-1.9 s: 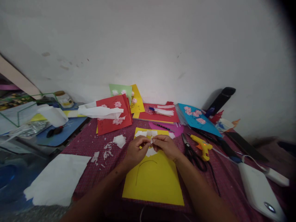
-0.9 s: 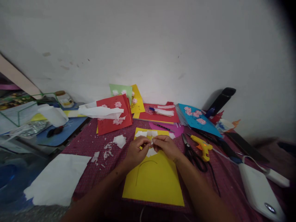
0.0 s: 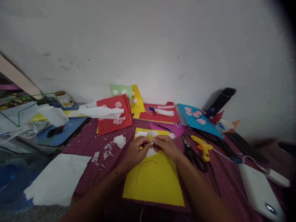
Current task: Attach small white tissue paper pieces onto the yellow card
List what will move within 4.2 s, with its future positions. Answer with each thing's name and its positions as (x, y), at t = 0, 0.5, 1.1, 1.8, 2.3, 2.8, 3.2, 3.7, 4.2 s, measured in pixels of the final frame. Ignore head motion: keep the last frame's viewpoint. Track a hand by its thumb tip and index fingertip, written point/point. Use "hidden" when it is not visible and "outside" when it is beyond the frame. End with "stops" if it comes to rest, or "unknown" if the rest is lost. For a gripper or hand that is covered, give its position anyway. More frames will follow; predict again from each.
left hand: (149, 144)/(151, 145) (150, 144)/(151, 143) (151, 145)/(151, 144) (149, 143)/(150, 144) (146, 139)/(147, 139) (150, 143)/(149, 142) (150, 144)/(149, 143) (148, 142)/(149, 142) (149, 144)/(151, 145)

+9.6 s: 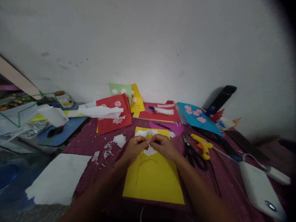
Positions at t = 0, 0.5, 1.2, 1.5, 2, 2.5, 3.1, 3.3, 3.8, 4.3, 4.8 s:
left hand: (149, 142)/(149, 144) (149, 144)/(149, 143) (148, 143)/(150, 142) (148, 143)/(150, 142) (149, 143)/(150, 143) (149, 142)/(149, 144) (149, 142)/(149, 145) (148, 141)/(148, 143) (145, 139)/(145, 140) (143, 137)/(142, 138) (143, 137)/(141, 138)
right hand: (151, 143)/(152, 145) (151, 143)/(151, 144) (152, 142)/(153, 144) (152, 142)/(153, 145) (152, 142)/(153, 145) (151, 142)/(153, 146) (151, 142)/(152, 146) (152, 142)/(154, 145) (155, 140)/(155, 142) (157, 139)/(156, 140) (160, 138)/(158, 138)

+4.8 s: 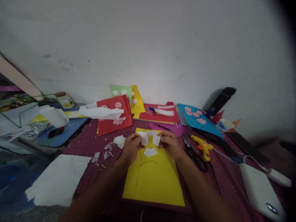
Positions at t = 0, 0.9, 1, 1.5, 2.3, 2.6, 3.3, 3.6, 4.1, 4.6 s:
small white tissue square: (145, 141) (146, 146) (136, 143) (119, 139) hidden hidden hidden hidden hidden hidden
small white tissue square: (153, 152) (153, 152) (153, 152) (153, 152) (153, 152) (152, 143) (149, 142) stops
left hand: (143, 138)/(141, 139) (146, 144)/(142, 142) (136, 141)/(133, 138) (122, 138)/(124, 133) (147, 154)/(149, 151) (153, 146)/(153, 147) (150, 143)/(150, 143) stops
right hand: (160, 139)/(159, 139) (155, 142)/(154, 143) (154, 141)/(154, 144) (155, 144)/(154, 145) (156, 149)/(156, 150) (155, 144)/(156, 146) (154, 143)/(154, 145) (152, 145)/(153, 147) (152, 144)/(154, 146) (154, 144)/(154, 144)

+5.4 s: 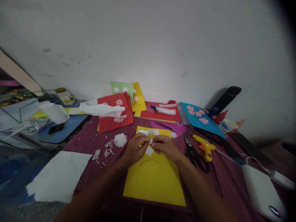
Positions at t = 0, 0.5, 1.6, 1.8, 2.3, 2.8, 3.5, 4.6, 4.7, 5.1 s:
small white tissue square: (151, 141) (151, 141) (151, 141) (151, 141) (151, 141) (151, 142) (151, 142) (149, 140) (148, 138) (144, 135)
left hand: (147, 143)/(150, 143) (147, 143)/(152, 143) (149, 145)/(152, 142) (149, 144)/(152, 142) (149, 142)/(152, 142) (149, 143)/(152, 142) (150, 143)/(151, 144) (146, 139)/(146, 140) (144, 137)/(144, 138) (142, 134)/(141, 136)
right hand: (152, 145)/(153, 147) (152, 144)/(153, 146) (153, 142)/(153, 145) (152, 141)/(154, 145) (153, 141)/(153, 145) (152, 142)/(153, 145) (152, 143)/(154, 146) (154, 143)/(155, 146) (155, 143)/(155, 145) (157, 142)/(157, 143)

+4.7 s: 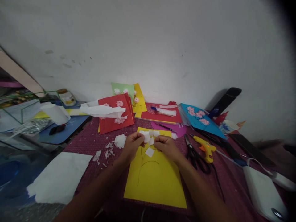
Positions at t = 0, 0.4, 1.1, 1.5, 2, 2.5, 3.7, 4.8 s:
small white tissue square: (149, 139) (145, 136) (151, 140) (145, 139) (121, 140) hidden hidden hidden
small white tissue square: (150, 152) (150, 152) (150, 152) (150, 152) (150, 152) (150, 152) (150, 149) (151, 137)
left hand: (145, 138)/(144, 139) (142, 135)/(142, 137) (152, 145)/(152, 139) (144, 137)/(144, 136) (114, 141)/(120, 140) (142, 141)/(147, 140) (150, 138)/(154, 138) (152, 142)/(153, 135)
right hand: (155, 144)/(156, 146) (158, 143)/(158, 144) (154, 143)/(154, 144) (155, 144)/(154, 146) (153, 151)/(155, 151) (154, 149)/(154, 150) (155, 150)/(156, 151) (157, 139)/(156, 138)

